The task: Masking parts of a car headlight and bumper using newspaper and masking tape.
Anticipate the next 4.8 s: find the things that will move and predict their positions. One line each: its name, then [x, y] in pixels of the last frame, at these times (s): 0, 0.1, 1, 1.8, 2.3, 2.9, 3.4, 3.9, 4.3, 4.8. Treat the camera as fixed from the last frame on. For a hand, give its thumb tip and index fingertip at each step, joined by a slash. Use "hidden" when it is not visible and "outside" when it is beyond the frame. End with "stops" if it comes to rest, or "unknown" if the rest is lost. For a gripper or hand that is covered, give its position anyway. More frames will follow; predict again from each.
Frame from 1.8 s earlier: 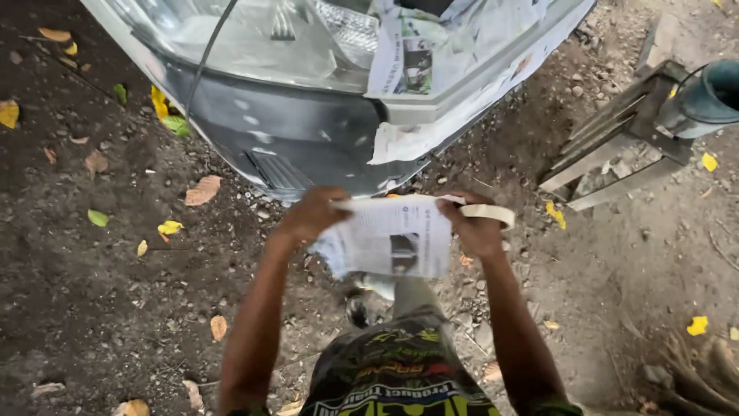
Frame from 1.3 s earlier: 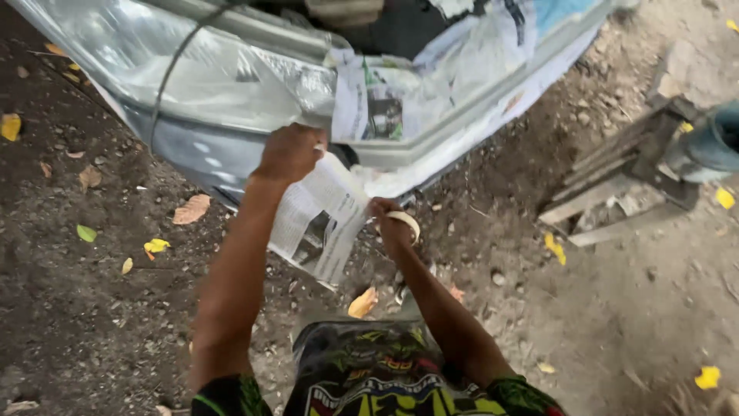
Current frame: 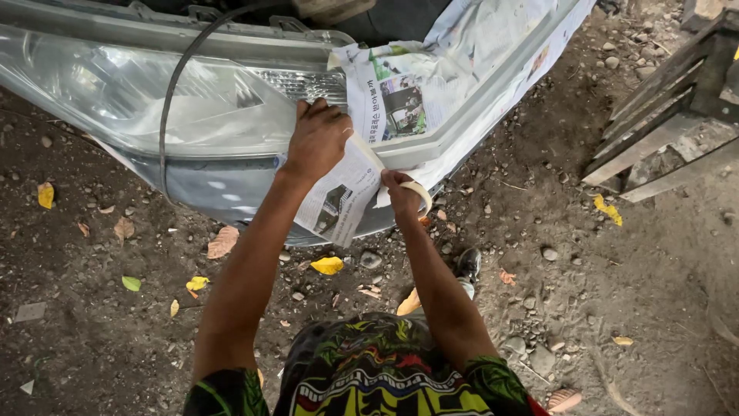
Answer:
masking tape roll: [415, 196] [414, 198] [382, 196] [387, 195] [388, 187] [389, 182] [388, 186] [382, 188] [382, 186] [372, 224]
newspaper piece with text and photo: [338, 192] [338, 191] [334, 186] [328, 184] [327, 183] [326, 179] [319, 174] [314, 174] [317, 168] [318, 150]
left hand: [348, 133]/[344, 133] [348, 132]/[344, 132] [346, 132]/[341, 131] [344, 133]/[338, 131] [345, 134]/[336, 132] [346, 126]/[342, 115] [354, 112]/[353, 69] [347, 163]/[354, 131] [350, 161]/[362, 133] [307, 200]/[304, 144]
right hand: [384, 171]/[387, 175] [385, 171]/[387, 177] [353, 187]/[382, 159] [358, 180]/[371, 149] [356, 176]/[366, 144] [353, 175]/[364, 147] [356, 176]/[366, 149] [353, 181]/[365, 144] [351, 187]/[367, 146] [360, 226]/[365, 226]

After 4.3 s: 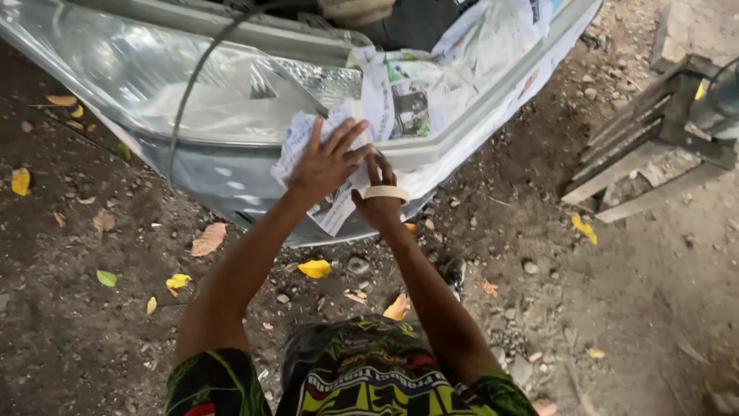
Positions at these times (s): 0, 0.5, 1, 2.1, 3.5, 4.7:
masking tape roll: [386, 193] [371, 231] [387, 229] [411, 234] outside [699, 21]
newspaper piece with text and photo: [327, 171] [327, 154] [317, 169] stops
whitish paint-covered newspaper scrap: hidden hidden hidden hidden outside [517, 119]
left hand: [356, 167]/[370, 141] [310, 204]/[312, 148] [378, 236]/[378, 223] [287, 168]/[278, 167] [399, 320]/[397, 303] [420, 109]/[421, 86]
right hand: [355, 193]/[374, 154] [360, 232]/[364, 233] [378, 256]/[373, 242] [419, 214]/[413, 218] outside [614, 77]/[607, 56]

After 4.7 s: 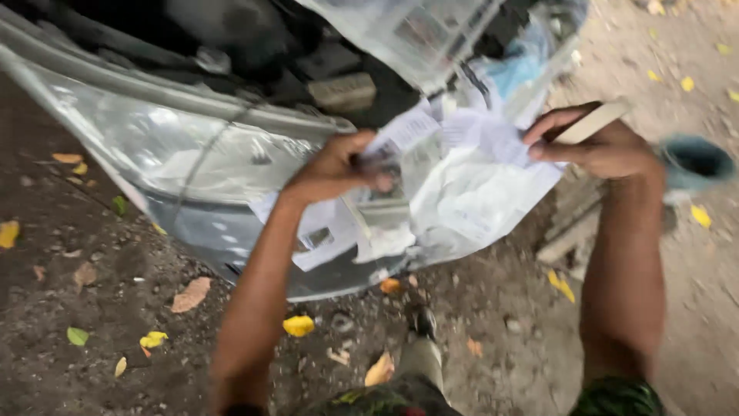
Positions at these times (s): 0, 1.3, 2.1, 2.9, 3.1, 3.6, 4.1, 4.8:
masking tape roll: [591, 124] [404, 267] [354, 272] [371, 283] [369, 256] [364, 244] [372, 249] [375, 221]
whitish paint-covered newspaper scrap: [468, 185] [347, 258] [335, 250] [334, 245] [333, 242] [340, 245] [345, 252] [343, 244]
left hand: [390, 172]/[391, 154] [322, 259]/[317, 255] [322, 248]/[337, 229] [335, 248]/[336, 231] [342, 245]/[342, 230] [352, 244]/[349, 241] [353, 244]/[350, 240] [347, 228]/[348, 222]
right hand: [540, 158]/[533, 143] [364, 272]/[369, 270] [333, 256]/[355, 241] [357, 270]/[363, 272] [367, 263]/[366, 271] [354, 244]/[362, 232] [369, 247]/[373, 238] [362, 220]/[383, 211]

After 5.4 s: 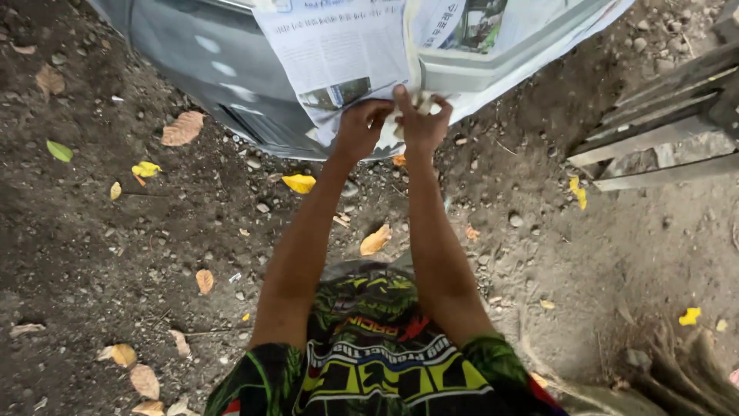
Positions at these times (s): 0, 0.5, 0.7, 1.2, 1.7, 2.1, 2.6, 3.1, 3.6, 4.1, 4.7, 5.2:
masking tape roll: [420, 109] [392, 155] [392, 170] [394, 188] [396, 177] [413, 160] [399, 145] [390, 155] [405, 174] [406, 177] [399, 207] [409, 210]
whitish paint-covered newspaper scrap: [375, 131] [358, 145] [345, 114] [345, 114] [345, 114] [345, 114] [338, 121] [340, 120] [355, 119] [355, 119] [328, 121] [320, 123]
left hand: [382, 114]/[388, 104] [380, 140]/[375, 128] [381, 160]/[378, 151] [383, 166]/[379, 165] [380, 156]/[377, 154] [384, 152]/[383, 141] [363, 137]/[372, 118] [359, 131]/[385, 115] [399, 160]/[394, 157] [391, 155]/[389, 152] [368, 109]/[364, 107] [359, 113]/[345, 126]
right hand: [400, 89]/[428, 92] [399, 145]/[396, 138] [384, 169]/[383, 153] [394, 164]/[396, 164] [406, 157]/[403, 157] [406, 152]/[417, 149] [398, 127]/[402, 127] [396, 129]/[395, 137] [402, 170]/[397, 160] [399, 163]/[398, 158] [405, 186]/[399, 193] [410, 194]/[406, 196]

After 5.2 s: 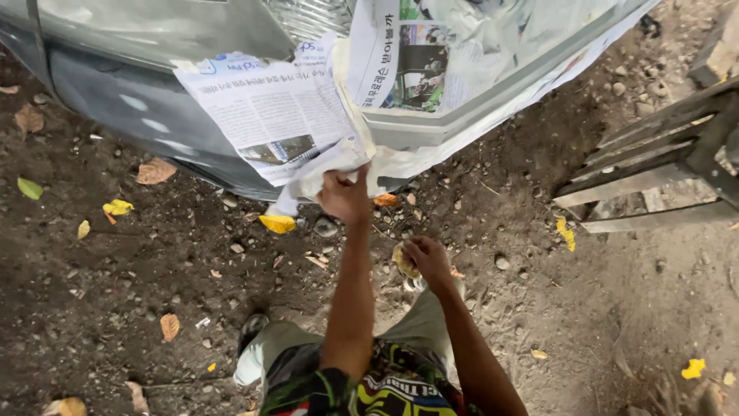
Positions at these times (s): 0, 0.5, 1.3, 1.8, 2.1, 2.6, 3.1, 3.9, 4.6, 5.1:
masking tape roll: [406, 260] [387, 244] [410, 232] [413, 249] [417, 256] [354, 235] [352, 232] [384, 256] [388, 268] [389, 261]
left hand: [364, 165]/[350, 177] [372, 229]/[372, 223] [325, 209]/[317, 204] [304, 172]/[294, 174] [289, 172]/[273, 177] [349, 234]/[345, 227] [338, 224]/[337, 221] [267, 172]/[264, 174] [233, 138]/[191, 128] [367, 241]/[363, 234]
right hand: [409, 244]/[404, 245] [386, 239]/[381, 223] [417, 210]/[413, 214] [413, 230]/[412, 237] [415, 238]/[413, 240] [351, 237]/[345, 213] [349, 213]/[347, 216] [381, 233]/[382, 245] [385, 247]/[384, 255] [385, 252]/[378, 238]

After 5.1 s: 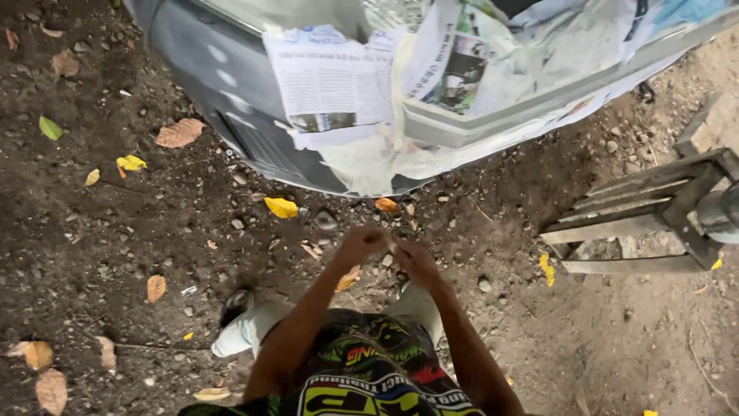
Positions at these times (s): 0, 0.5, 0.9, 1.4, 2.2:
masking tape roll: [401, 257] [478, 246] [463, 253] [460, 238] [506, 257]
left hand: [379, 237]/[376, 230] [406, 234]/[402, 233] [451, 246]/[444, 239] [432, 226]/[430, 224] [379, 157]/[374, 155]
right hand: [400, 247]/[393, 234] [463, 238]/[456, 227] [460, 250]/[451, 236] [460, 218]/[455, 216] [505, 240]/[502, 241]

